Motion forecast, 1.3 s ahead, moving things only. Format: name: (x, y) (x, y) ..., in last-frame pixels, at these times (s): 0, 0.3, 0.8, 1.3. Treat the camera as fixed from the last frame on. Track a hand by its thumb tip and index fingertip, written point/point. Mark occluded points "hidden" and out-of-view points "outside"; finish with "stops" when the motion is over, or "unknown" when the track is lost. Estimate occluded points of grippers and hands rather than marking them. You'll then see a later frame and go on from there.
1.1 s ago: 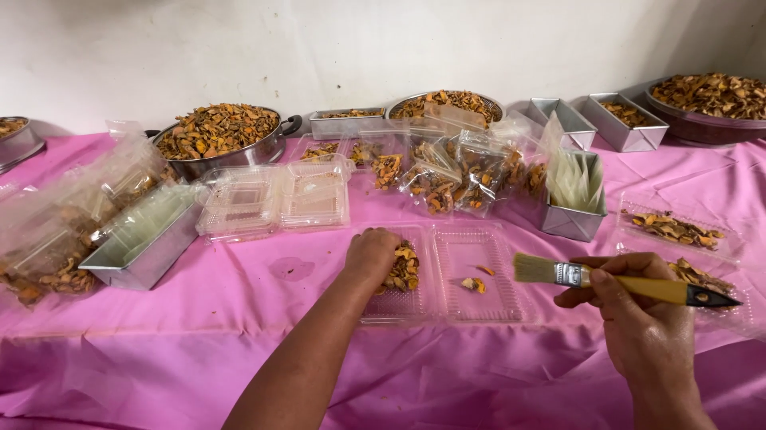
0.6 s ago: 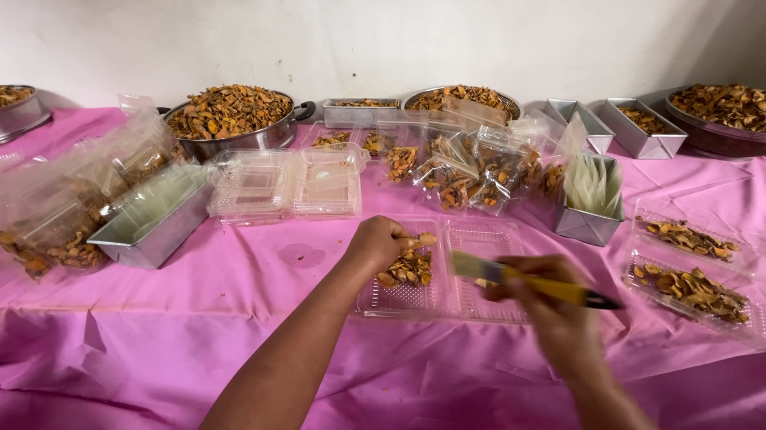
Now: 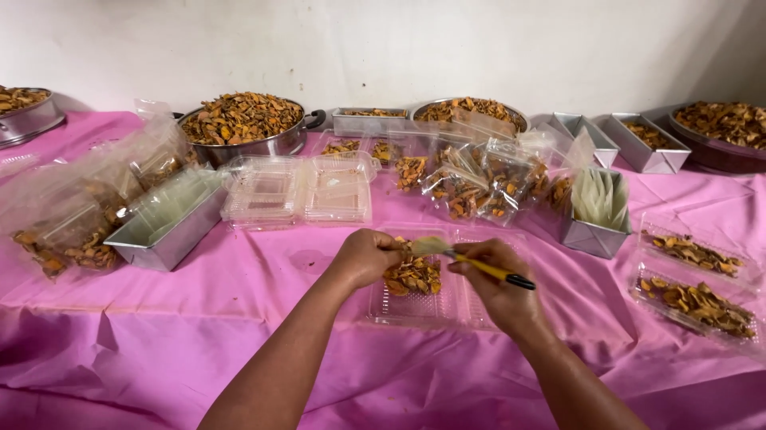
yellow-handled paintbrush: (472, 262) (479, 266) (540, 254) (668, 295)
elongated tan dried slice: (407, 245) (411, 249) (442, 245) (492, 267)
left hand: (404, 261)/(406, 254) (411, 263)/(412, 257) (423, 244)/(432, 241) (467, 242)/(463, 246)
right hand: (457, 264)/(465, 256) (465, 266)/(471, 258) (527, 261)/(530, 250) (659, 301)/(660, 288)

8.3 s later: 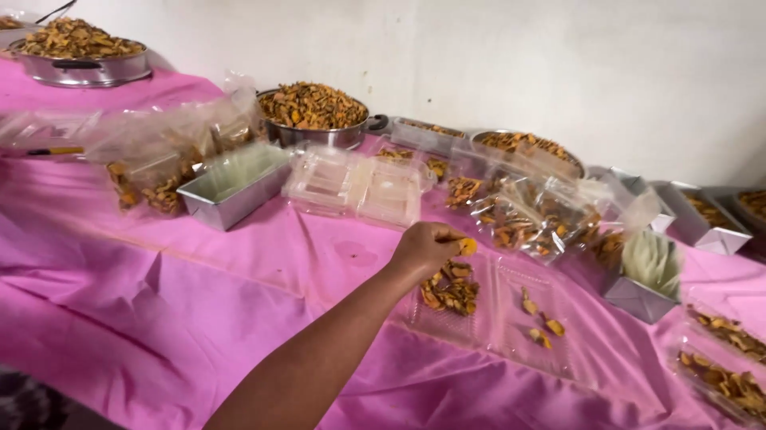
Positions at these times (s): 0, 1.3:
round orange dried slice: (467, 246) (479, 264)
left hand: (462, 250)/(468, 241) (475, 263)/(474, 260)
right hand: (745, 365)/(759, 382) (595, 334)/(578, 332)

